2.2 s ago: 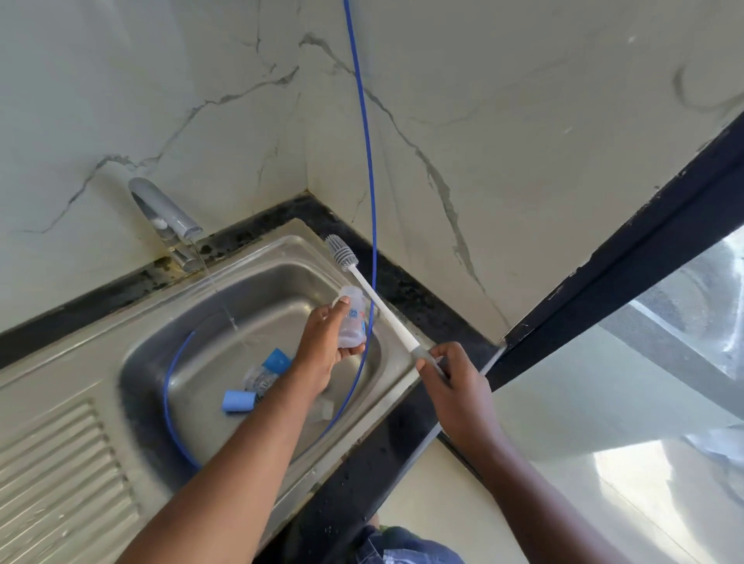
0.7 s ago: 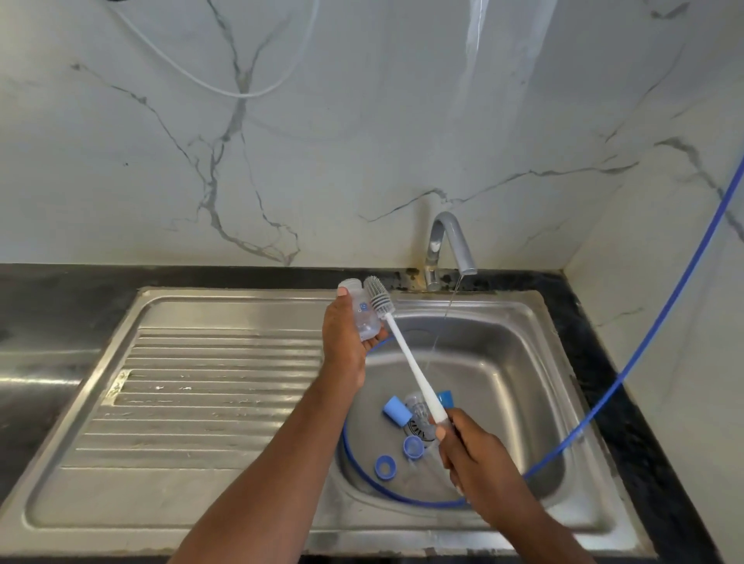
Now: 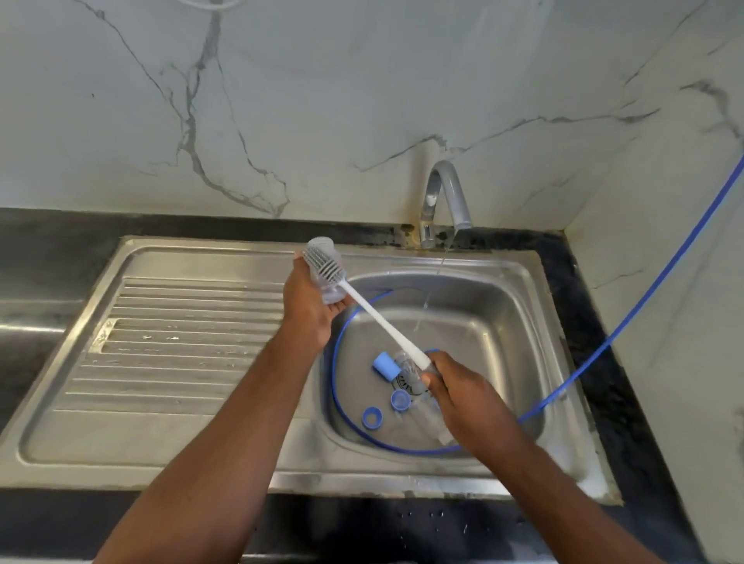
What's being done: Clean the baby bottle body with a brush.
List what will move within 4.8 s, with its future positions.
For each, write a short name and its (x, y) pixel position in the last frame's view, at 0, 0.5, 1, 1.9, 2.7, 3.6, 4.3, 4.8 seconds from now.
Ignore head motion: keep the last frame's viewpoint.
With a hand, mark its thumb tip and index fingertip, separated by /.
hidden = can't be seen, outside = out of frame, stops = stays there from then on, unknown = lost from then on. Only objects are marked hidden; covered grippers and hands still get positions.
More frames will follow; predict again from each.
small translucent baby bottle with cartoon print: (325, 271) (313, 279) (344, 303) (316, 289) (311, 283) (338, 298) (326, 283) (322, 282)
white bottle brush with grey bristles: (400, 338) (399, 344) (411, 351) (405, 353) (391, 351) (405, 343) (395, 345) (393, 343)
left hand: (303, 253)/(330, 261) (300, 258)/(319, 273) (323, 284)/(351, 291) (290, 264)/(317, 277) (292, 271)/(311, 275) (311, 276)/(333, 283) (284, 261)/(327, 264) (293, 263)/(332, 274)
right hand: (425, 375)/(429, 379) (428, 378)/(425, 370) (432, 386)/(431, 385) (428, 392)/(431, 396) (401, 363)/(400, 386) (410, 356)/(420, 381) (401, 354)/(412, 376) (399, 356)/(410, 375)

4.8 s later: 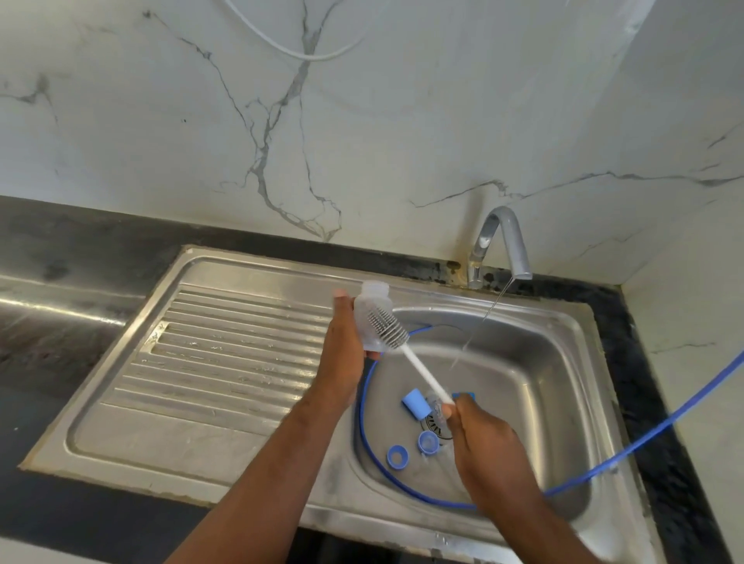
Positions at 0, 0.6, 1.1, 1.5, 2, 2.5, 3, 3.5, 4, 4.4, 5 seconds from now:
small translucent baby bottle with cartoon print: (373, 316) (385, 308) (391, 312) (399, 317) (400, 318) (401, 319) (401, 318) (420, 329) (395, 327) (402, 313) (398, 329)
white bottle brush with grey bristles: (438, 388) (462, 387) (455, 398) (465, 383) (471, 382) (471, 382) (476, 391) (485, 382) (482, 385) (484, 381) (477, 376)
left hand: (348, 294)/(384, 309) (363, 289)/(395, 299) (377, 295)/(396, 306) (381, 298)/(398, 297) (388, 291)/(417, 308) (373, 285)/(411, 312) (371, 286)/(413, 303) (404, 293)/(420, 313) (414, 320)/(398, 308) (428, 322)/(405, 296) (406, 303)/(401, 316)
right hand: (445, 404)/(454, 425) (469, 402)/(476, 427) (459, 414)/(471, 438) (469, 404)/(477, 427) (475, 403)/(488, 432) (473, 403)/(485, 426) (477, 413)/(489, 437) (491, 406)/(497, 428) (487, 405)/(496, 424) (487, 400)/(499, 423) (482, 392)/(493, 413)

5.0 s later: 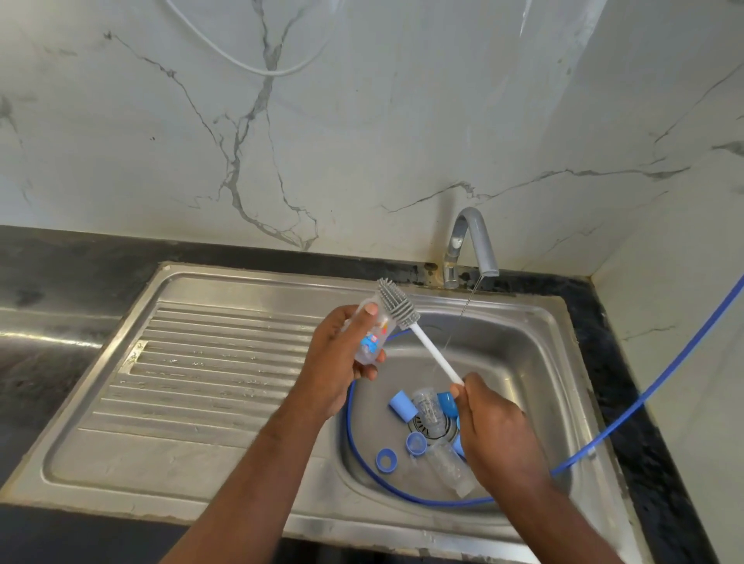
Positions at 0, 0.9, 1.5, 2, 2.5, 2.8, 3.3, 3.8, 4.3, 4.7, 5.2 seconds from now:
small translucent baby bottle with cartoon print: (371, 333) (379, 323) (384, 329) (386, 328) (386, 325) (390, 344) (395, 369) (411, 394) (374, 335) (379, 333) (384, 329)
white bottle brush with grey bristles: (451, 373) (477, 375) (462, 371) (466, 387) (471, 392) (476, 370) (483, 371) (491, 389) (466, 391) (457, 388) (463, 386)
left hand: (377, 307)/(375, 320) (371, 302)/(394, 315) (389, 323)/(385, 312) (395, 323)/(386, 311) (394, 319)/(385, 305) (385, 321)/(414, 336) (402, 352)/(425, 377) (421, 374)/(439, 409) (370, 317)/(377, 320) (384, 324)/(376, 311) (392, 330)/(381, 304)
right hand: (456, 388)/(468, 408) (482, 388)/(492, 402) (469, 382)/(478, 409) (476, 397)/(485, 431) (479, 404)/(487, 439) (489, 380)/(503, 409) (493, 378)/(514, 402) (496, 391)/(516, 417) (481, 410)/(486, 435) (465, 398)/(481, 436) (471, 391)/(486, 434)

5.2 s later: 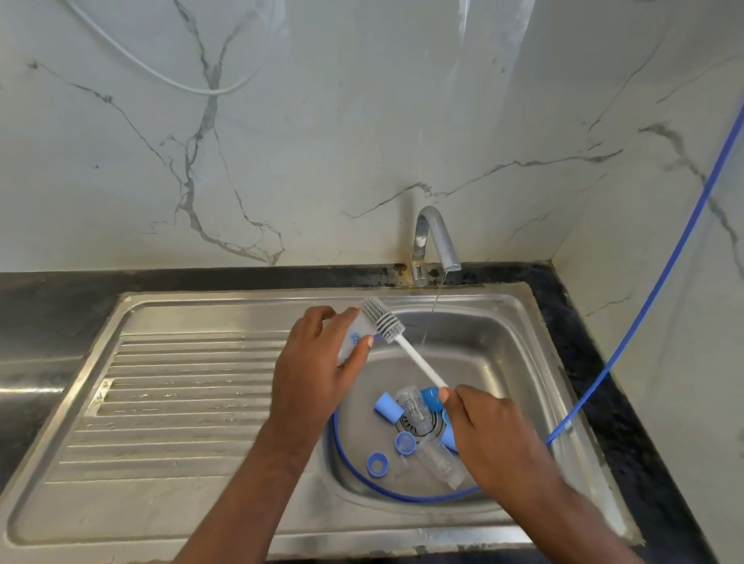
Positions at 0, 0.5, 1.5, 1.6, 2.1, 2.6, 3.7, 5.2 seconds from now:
small translucent baby bottle with cartoon print: (355, 335) (350, 339) (370, 345) (367, 348) (392, 395) (333, 364) (351, 318) (341, 296)
white bottle brush with grey bristles: (437, 380) (449, 387) (460, 383) (451, 376) (454, 379) (479, 390) (427, 394) (393, 382)
left hand: (362, 335)/(350, 310) (338, 317)/(350, 330) (357, 325)/(364, 329) (355, 329)/(366, 335) (391, 371)/(421, 397) (325, 346)/(339, 358) (335, 301)/(344, 294) (315, 262)/(345, 273)
right hand: (445, 385)/(463, 424) (454, 402)/(476, 424) (468, 394)/(483, 417) (460, 389)/(479, 416) (463, 387)/(489, 409) (490, 405)/(502, 412) (419, 403)/(428, 421) (398, 387)/(379, 395)

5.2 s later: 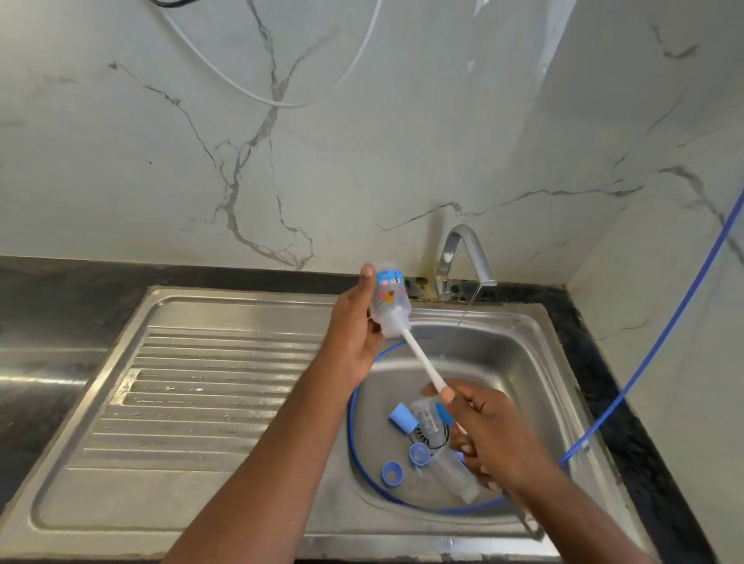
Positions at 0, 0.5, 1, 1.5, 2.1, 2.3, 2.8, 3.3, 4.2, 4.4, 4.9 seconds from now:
small translucent baby bottle with cartoon print: (389, 301) (390, 302) (402, 318) (420, 321) (416, 324) (411, 316) (411, 317) (415, 325) (405, 315) (410, 300) (407, 298)
white bottle brush with grey bristles: (441, 385) (440, 398) (459, 411) (470, 402) (470, 403) (473, 412) (469, 413) (461, 403) (468, 394) (454, 387) (471, 398)
left hand: (371, 268)/(392, 280) (385, 269)/(407, 288) (403, 283)/(415, 287) (426, 281)/(435, 302) (421, 283)/(426, 302) (398, 283)/(430, 304) (410, 279)/(424, 297) (414, 282)/(422, 299) (393, 280)/(415, 294) (392, 266)/(417, 282) (399, 261)/(412, 273)
right hand: (445, 389)/(427, 397) (446, 399)/(418, 405) (466, 410)/(435, 420) (480, 403)/(457, 401) (478, 407)/(457, 406) (482, 411)/(447, 421) (477, 406)/(447, 416) (470, 409)/(454, 414) (473, 391)/(463, 419) (462, 392)/(455, 417) (481, 409)/(476, 443)

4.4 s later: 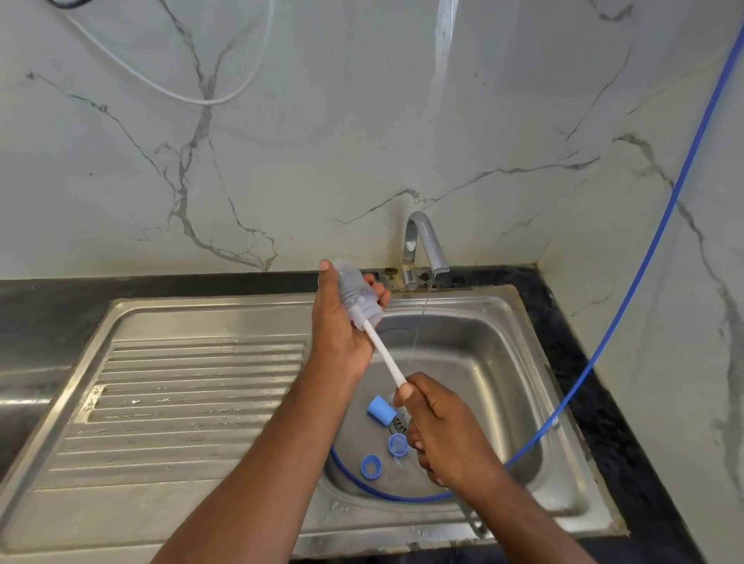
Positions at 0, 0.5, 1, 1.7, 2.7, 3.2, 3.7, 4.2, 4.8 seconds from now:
small translucent baby bottle with cartoon print: (355, 294) (349, 293) (315, 286) (328, 296) (333, 292) (353, 297) (367, 300) (413, 355) (529, 421)
white bottle brush with grey bristles: (400, 379) (409, 391) (406, 411) (403, 396) (436, 390) (430, 393) (443, 403) (520, 425) (652, 509)
left hand: (331, 262)/(361, 275) (334, 256)/(355, 267) (300, 248)/(316, 261) (308, 259)/(330, 273) (315, 257)/(330, 270) (338, 264)/(357, 279) (352, 263)/(368, 279) (417, 334)/(419, 340) (536, 392)/(538, 413)
right hand: (407, 384)/(402, 409) (420, 401)/(413, 436) (411, 419)/(406, 449) (414, 401)/(411, 435) (422, 413)/(424, 400) (439, 398)/(421, 400) (456, 402)/(430, 418) (526, 437)/(532, 459) (656, 521)/(654, 527)

